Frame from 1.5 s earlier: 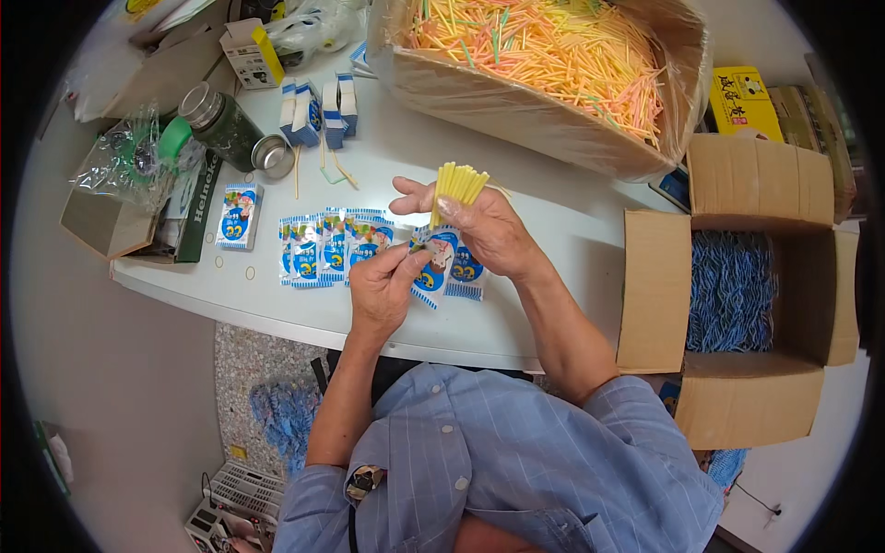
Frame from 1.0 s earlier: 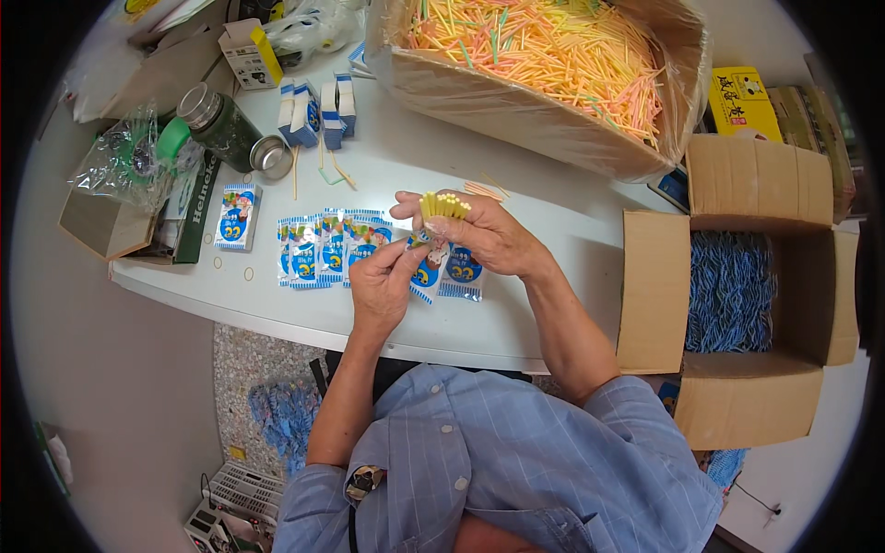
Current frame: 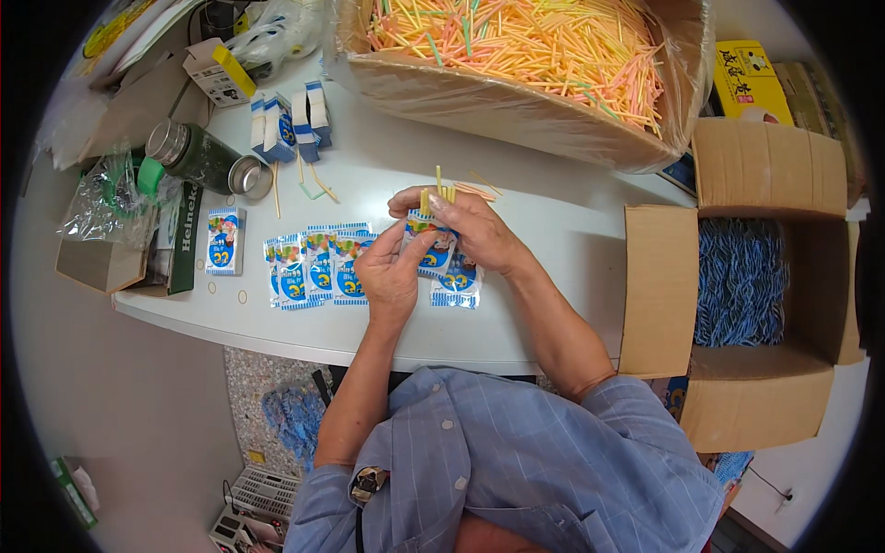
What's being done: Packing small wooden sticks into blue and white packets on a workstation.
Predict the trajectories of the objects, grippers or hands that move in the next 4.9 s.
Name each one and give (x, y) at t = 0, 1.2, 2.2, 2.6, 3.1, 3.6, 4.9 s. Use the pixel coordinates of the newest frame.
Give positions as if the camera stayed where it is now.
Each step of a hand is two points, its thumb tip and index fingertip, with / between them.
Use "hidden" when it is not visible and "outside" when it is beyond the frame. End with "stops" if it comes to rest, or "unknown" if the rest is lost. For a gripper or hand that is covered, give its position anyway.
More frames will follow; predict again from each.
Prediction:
blue and white packet: (431, 247) (396, 249) (401, 254) (375, 269) (367, 270) stops
blue and white packet: (458, 275) (458, 275) (458, 275) (458, 275) (457, 266) (452, 253) (265, 98)
bundle of yellow sticks: (437, 199) (391, 202) hidden hidden hidden hidden hidden
left hand: (427, 234)/(416, 211) (386, 231)/(378, 218) (425, 266)/(399, 229) (381, 252)/(361, 236) (458, 264)/(431, 269) (445, 261)/(434, 259) (243, 103)/(277, 78)
right hand: (433, 201)/(400, 208) (465, 175)/(472, 172) (436, 235)/(429, 232) (491, 197)/(495, 193) (482, 236)/(484, 226) outside (432, 103)/(439, 137)

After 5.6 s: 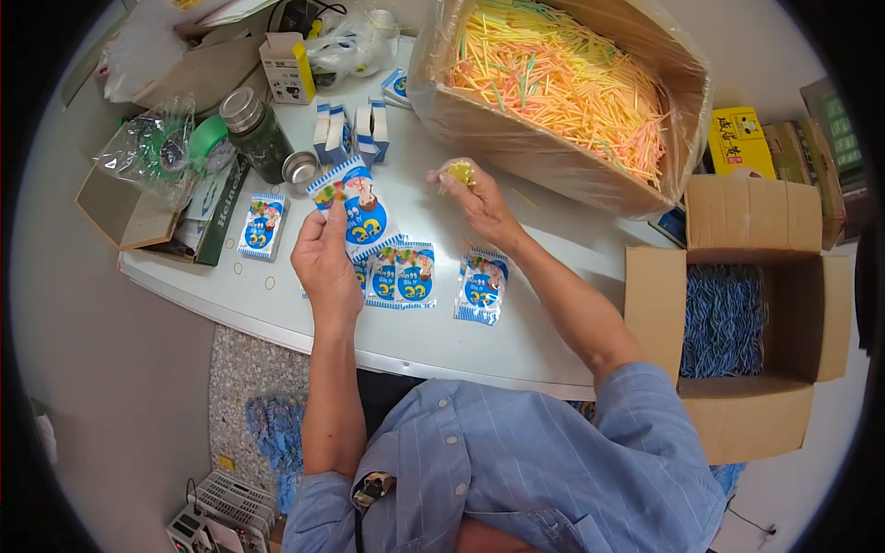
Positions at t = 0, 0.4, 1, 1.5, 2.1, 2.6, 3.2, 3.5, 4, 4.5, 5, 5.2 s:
blue and white packet: (354, 207) (385, 235) (444, 288) (454, 295) (453, 280) (443, 283) (434, 279) (406, 268) stops
blue and white packet: (481, 286) (481, 286) (481, 286) (481, 286) (481, 286) (481, 286) (481, 286) (481, 286) (492, 285) (487, 265) (493, 256) (492, 254)
bundle of yellow sticks: (458, 174) (444, 193) (484, 199) (480, 230) (456, 241) (442, 250) hidden hidden hidden hidden hidden hidden
left hand: (330, 204)/(350, 203) (378, 228)/(381, 221) (436, 279)/(435, 293) (448, 285)/(454, 289) (458, 274)/(460, 263) (446, 272)/(447, 261) (442, 281)/(424, 266) (415, 268)/(394, 237) (478, 283)/(457, 283) (476, 279)/(466, 280) (485, 279)/(482, 272) (474, 270)/(472, 268)
right hand: (444, 179)/(436, 180) (436, 196)/(431, 189) (493, 180)/(471, 186) (483, 219)/(464, 229) (462, 221)/(426, 227) (464, 260)/(436, 213) (458, 263)/(461, 266) (520, 228)/(520, 226) (522, 200)/(521, 195) (538, 11)/(541, 13) (539, 31)/(544, 32) (561, 9)/(563, 6)

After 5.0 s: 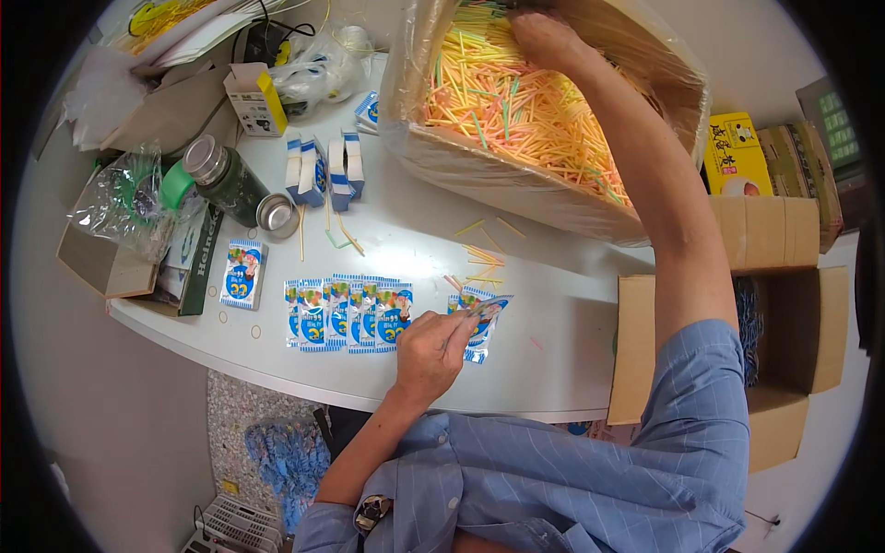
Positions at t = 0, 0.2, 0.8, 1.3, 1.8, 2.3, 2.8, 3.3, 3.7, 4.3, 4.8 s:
blue and white packet: (477, 315) (476, 316) (396, 313) (413, 338) (431, 354) (428, 345) (422, 345) (425, 341) (426, 338) (417, 327) (423, 311)
bundle of yellow sticks: hidden (537, 3) (482, 142) (437, 210) (431, 283) (442, 278) (437, 273) (443, 270) (432, 281) (419, 290) hidden
left hand: (471, 323)/(467, 315) (460, 316)/(457, 312) (390, 280)/(389, 264) (421, 317)/(424, 315) (435, 332)/(437, 329) (431, 323)/(431, 332) (424, 317)/(424, 310) (417, 313)/(420, 319) (423, 313)/(424, 303) (407, 308)/(404, 296) (430, 323)/(413, 299)
right hand: (520, 43)/(526, 44) (545, 19)/(547, 15) (474, 120)/(447, 134) (438, 200)/(410, 203) (431, 285)/(407, 280) (437, 281)/(417, 279) (432, 264)/(416, 263) (442, 261)/(425, 257) (423, 283)/(400, 284) (422, 318)/(412, 287) (453, 297)/(453, 291)

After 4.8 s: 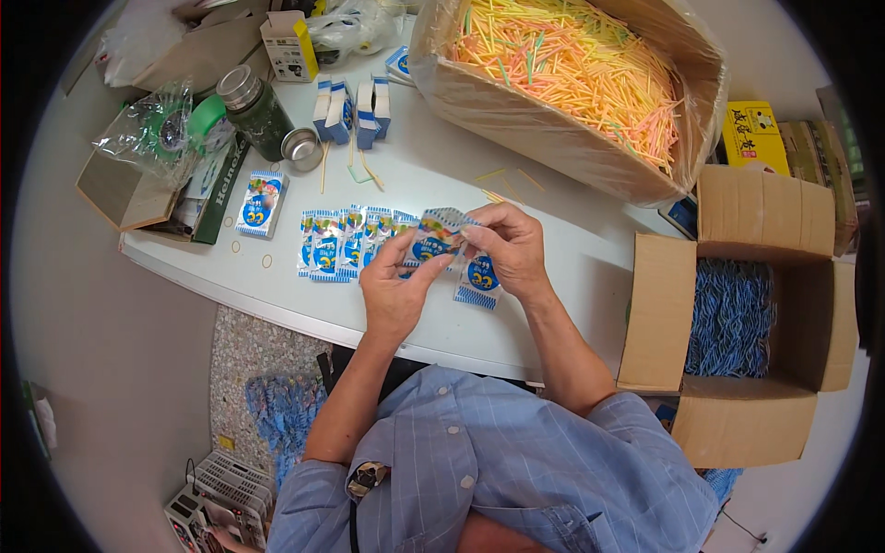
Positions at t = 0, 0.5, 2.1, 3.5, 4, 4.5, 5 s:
blue and white packet: (437, 239) (408, 249) (404, 248) (404, 248) (404, 248) hidden hidden
blue and white packet: (480, 274) (480, 274) (485, 229) (378, 194) (399, 225) (439, 253) (456, 262)
bundle of yellow sticks: hidden hidden hidden (447, 172) (478, 173) (499, 173) (482, 193)
left hand: (443, 256)/(428, 232) (407, 248)/(383, 224) (471, 253)/(468, 252) (370, 196)/(379, 192) (396, 224)/(399, 219) (433, 250)/(435, 263) (446, 249)/(453, 253)
right hand: (469, 229)/(469, 224) (531, 215)/(530, 217) outside (441, 177)/(436, 173) (475, 153)/(460, 158) (511, 151)/(488, 151) (493, 169)/(470, 173)

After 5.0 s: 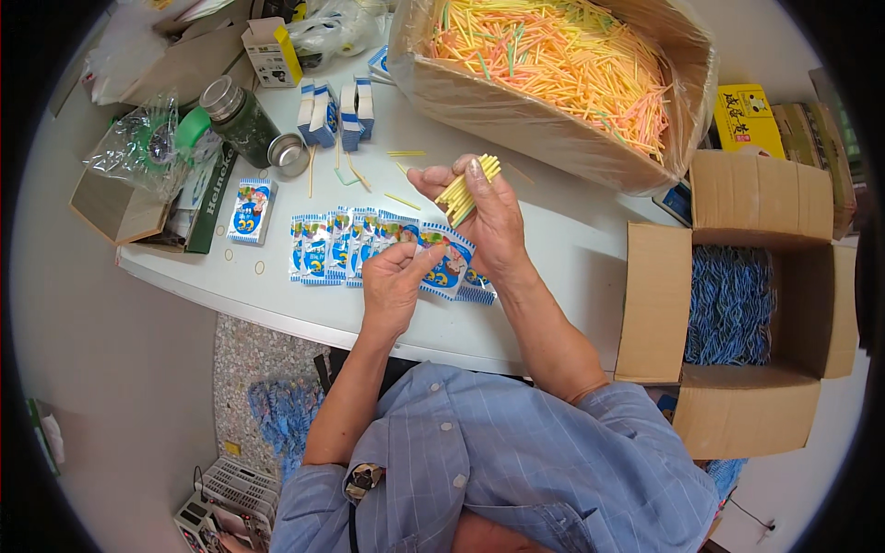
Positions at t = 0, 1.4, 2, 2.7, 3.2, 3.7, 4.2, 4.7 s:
blue and white packet: (442, 261) (449, 271) (444, 270) (450, 262) (436, 258) (432, 251) (431, 248) (400, 252)
bundle of yellow sticks: (467, 189) (480, 200) (456, 215) (452, 221) (434, 225) (419, 241) hidden hidden
left hand: (436, 247)/(443, 251) (437, 259)/(440, 252) (436, 255)/(440, 247) (447, 246)/(450, 239) (431, 250)/(431, 237) (428, 252)/(419, 228) (434, 267)/(417, 260) (354, 256)/(285, 236)
right hand: (478, 165)/(455, 170) (490, 180)/(465, 185) (442, 215)/(423, 221) (478, 184)/(443, 181) (492, 154)/(480, 154) (461, 251)/(454, 236) (454, 233)/(450, 237) (402, 248)/(409, 246)

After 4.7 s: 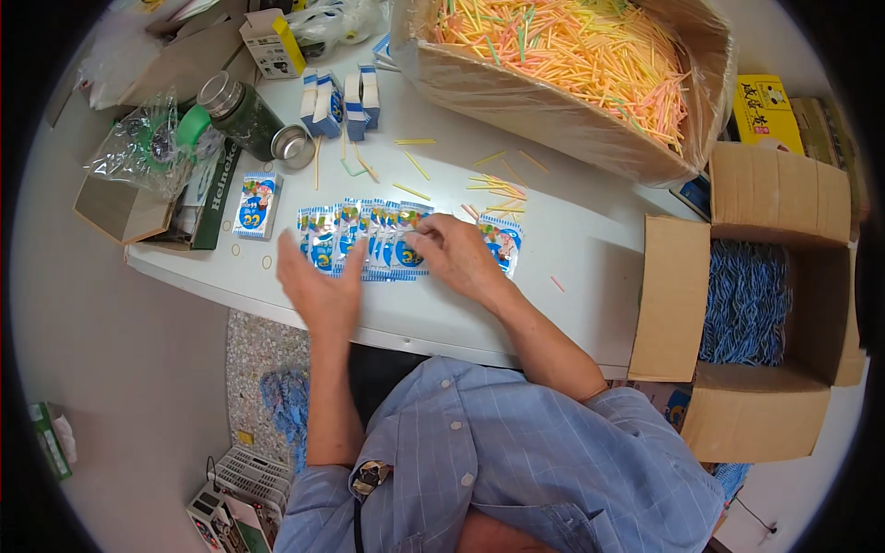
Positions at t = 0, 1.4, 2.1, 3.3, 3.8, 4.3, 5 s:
batch of filled blue and white packets: (365, 241) (377, 243) (372, 245) (502, 281) (699, 289) (820, 270) (790, 258)
left hand: (364, 248)/(292, 229) (399, 265)/(340, 216) (399, 273)/(343, 223) (497, 299)/(467, 170) (665, 306)/(692, 164) (636, 293)/(659, 234) (561, 269)/(571, 232)
right hand: (413, 239)/(420, 236) (400, 278)/(376, 227) (389, 290)/(379, 211) (490, 315)/(483, 240) (667, 311)/(690, 247) (813, 275)/(830, 260) (780, 259)/(797, 251)

